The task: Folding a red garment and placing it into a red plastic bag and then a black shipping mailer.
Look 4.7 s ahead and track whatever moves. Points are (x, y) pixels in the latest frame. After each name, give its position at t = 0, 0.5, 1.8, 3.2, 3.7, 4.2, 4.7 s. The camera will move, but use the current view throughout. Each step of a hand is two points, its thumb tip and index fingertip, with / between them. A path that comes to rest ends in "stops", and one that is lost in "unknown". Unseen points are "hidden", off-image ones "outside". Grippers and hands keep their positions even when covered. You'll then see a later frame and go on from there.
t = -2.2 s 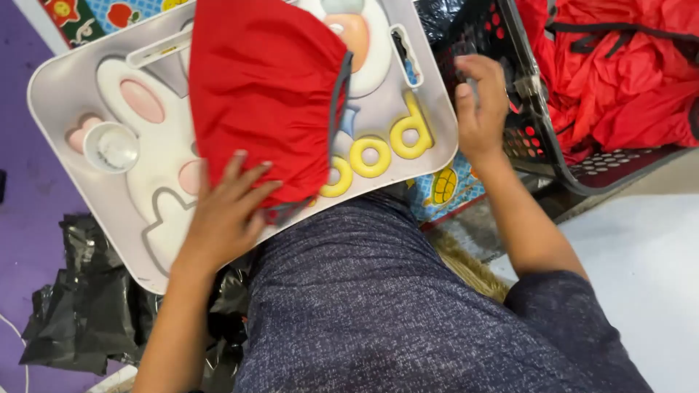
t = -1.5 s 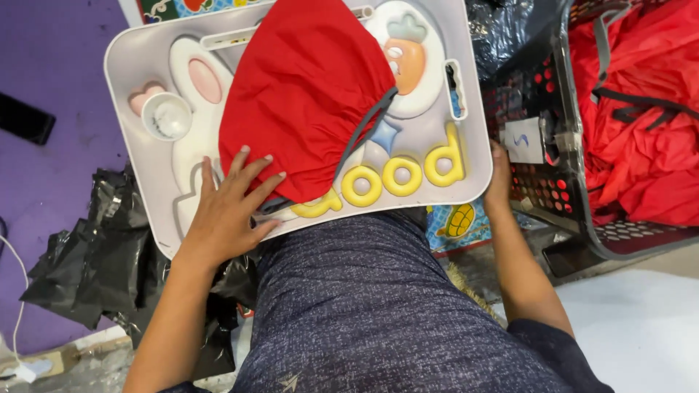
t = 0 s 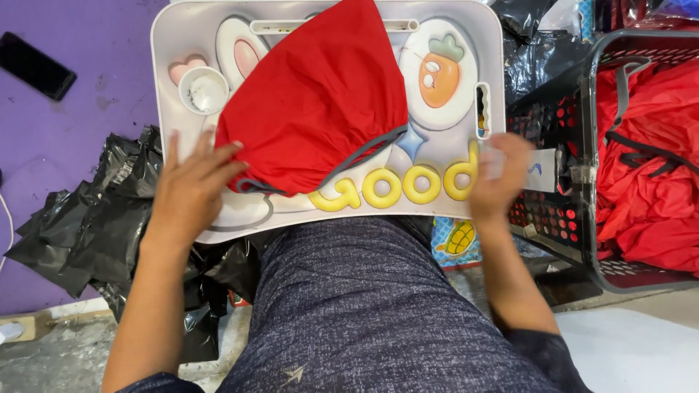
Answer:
red garment with gray trim: (319, 107) (311, 106) (304, 116) (294, 119) (294, 121) (243, 122) (292, 108)
small green card: hidden hidden (532, 122) (385, 128) (400, 125) (366, 117) (465, 98)
left hand: (218, 176)/(243, 164) (331, 182)/(341, 156) (332, 199)/(332, 161) (215, 145)/(147, 128) (192, 139)/(199, 139) (131, 128)/(108, 104) (382, 223)/(413, 178)
right hand: (487, 156)/(488, 142) (502, 176)/(492, 170) (532, 113)/(534, 121) (376, 140)/(375, 126) (400, 125)/(396, 120) (368, 132)/(364, 117) (464, 108)/(466, 91)

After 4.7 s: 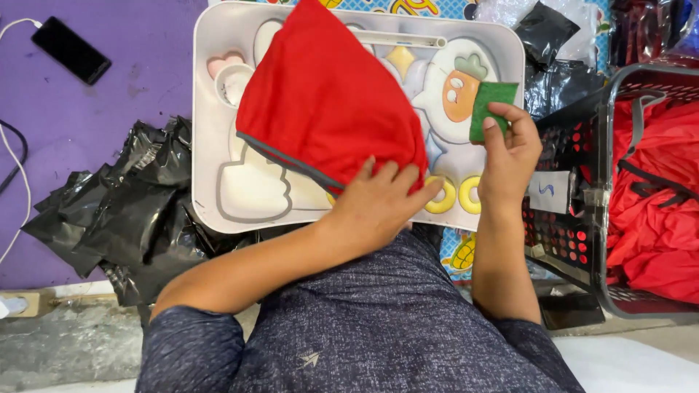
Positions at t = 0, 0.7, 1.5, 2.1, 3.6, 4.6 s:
red garment with gray trim: (328, 107) (335, 115) (343, 115) (341, 121) (380, 116) (394, 110)
small green card: (493, 111) (374, 86) (537, 110) hidden hidden hidden
left hand: (404, 224)/(440, 181) (373, 195)/(371, 156) (287, 125)/(276, 93) (284, 126)/(256, 103) (290, 124)/(301, 109) (338, 164)/(342, 152)
right hand: (490, 120)/(494, 105) (380, 100)/(375, 97) (545, 130)/(533, 113) (533, 186)/(533, 184) (322, 225)/(311, 187) (364, 198)/(369, 175)

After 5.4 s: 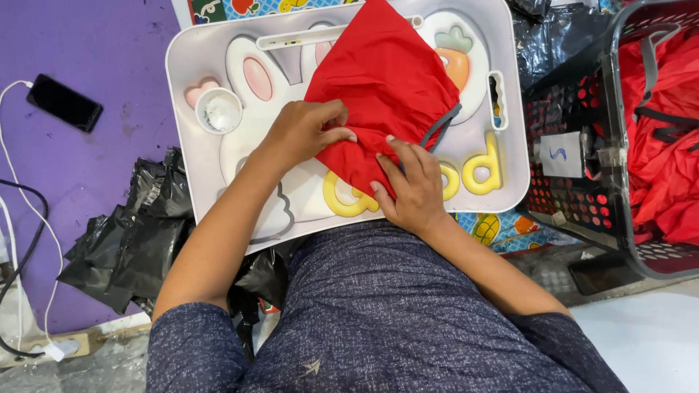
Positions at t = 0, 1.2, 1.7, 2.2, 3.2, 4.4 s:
red garment with gray trim: (380, 98) (357, 126) (351, 122) (356, 116) (353, 91) (372, 108)
left hand: (349, 133)/(344, 125) (313, 171)/(322, 160) (311, 121)/(312, 109) (309, 104)/(311, 100) (358, 162)/(372, 127) (365, 174)/(365, 176)
right hand: (371, 183)/(378, 156) (382, 208)/(381, 185) (399, 139)/(402, 123) (406, 126)/(420, 112) (395, 144)/(401, 132) (387, 24)/outside

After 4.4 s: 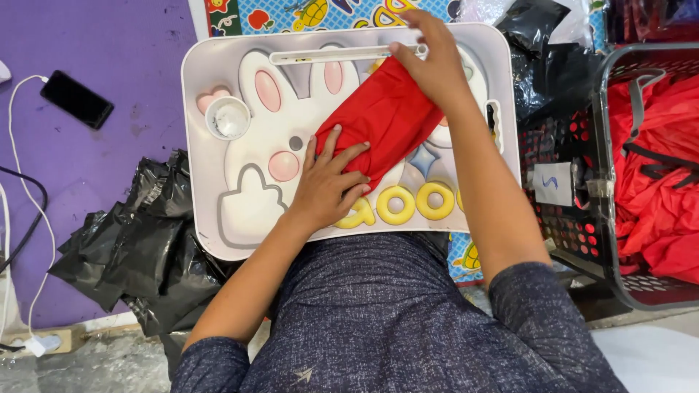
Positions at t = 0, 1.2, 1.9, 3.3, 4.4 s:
red garment with gray trim: (377, 122) (383, 133) (380, 136) (388, 125) (393, 133)
left hand: (366, 185)/(366, 187) (365, 188)/(358, 189) (357, 181)/(360, 148) (323, 183)/(343, 159) (352, 160)/(364, 134)
right hand: (395, 45)/(400, 16) (383, 146)/(376, 116) (386, 145)/(387, 108) (347, 225)/(346, 159) (378, 188)/(395, 150)

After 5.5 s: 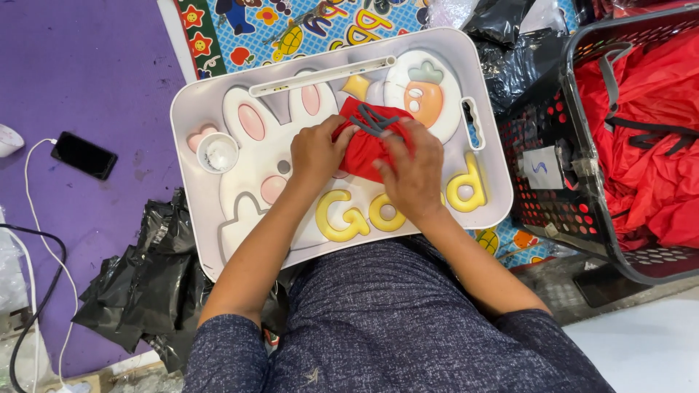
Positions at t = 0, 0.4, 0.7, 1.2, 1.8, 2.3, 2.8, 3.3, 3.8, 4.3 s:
red garment with gray trim: (371, 140) (371, 139) (379, 138) (381, 139) (375, 144) (366, 149) (362, 141) (362, 141) (332, 144) (333, 146)
left hand: (353, 128)/(345, 124) (335, 114)/(327, 114) (369, 155)/(370, 115) (359, 180)/(362, 132) (334, 105)/(336, 140) (350, 127)/(334, 105) (381, 157)/(363, 112) (381, 163)/(361, 113) (349, 170)/(332, 117) (360, 153)/(348, 115)
right hand: (374, 158)/(385, 132) (359, 177)/(358, 136) (360, 185)/(360, 136) (385, 176)/(380, 147) (402, 122)/(402, 115) (381, 124)/(385, 125) (360, 161)/(358, 118) (371, 168)/(372, 117) (349, 179)/(345, 122) (349, 176)/(350, 118)

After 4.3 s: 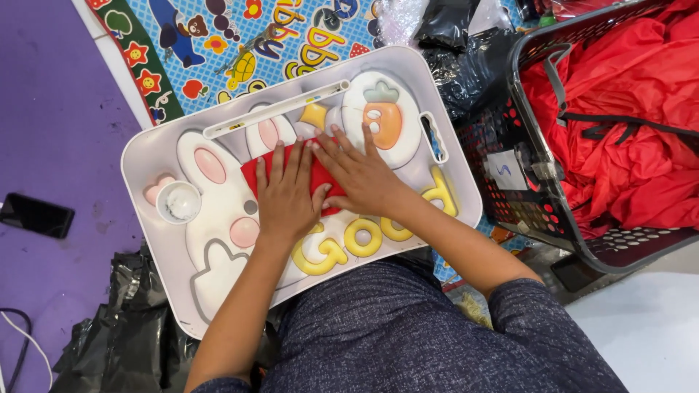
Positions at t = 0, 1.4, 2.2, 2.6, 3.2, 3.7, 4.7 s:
clear plastic bag: hidden hidden (413, 12) outside outside outside (271, 171)
left hand: (328, 184)/(310, 147) (331, 176)/(321, 141) (329, 175)/(318, 138) (330, 175)/(318, 141) (300, 173)/(307, 147) (251, 181)/(257, 160) (229, 179)/(232, 178)

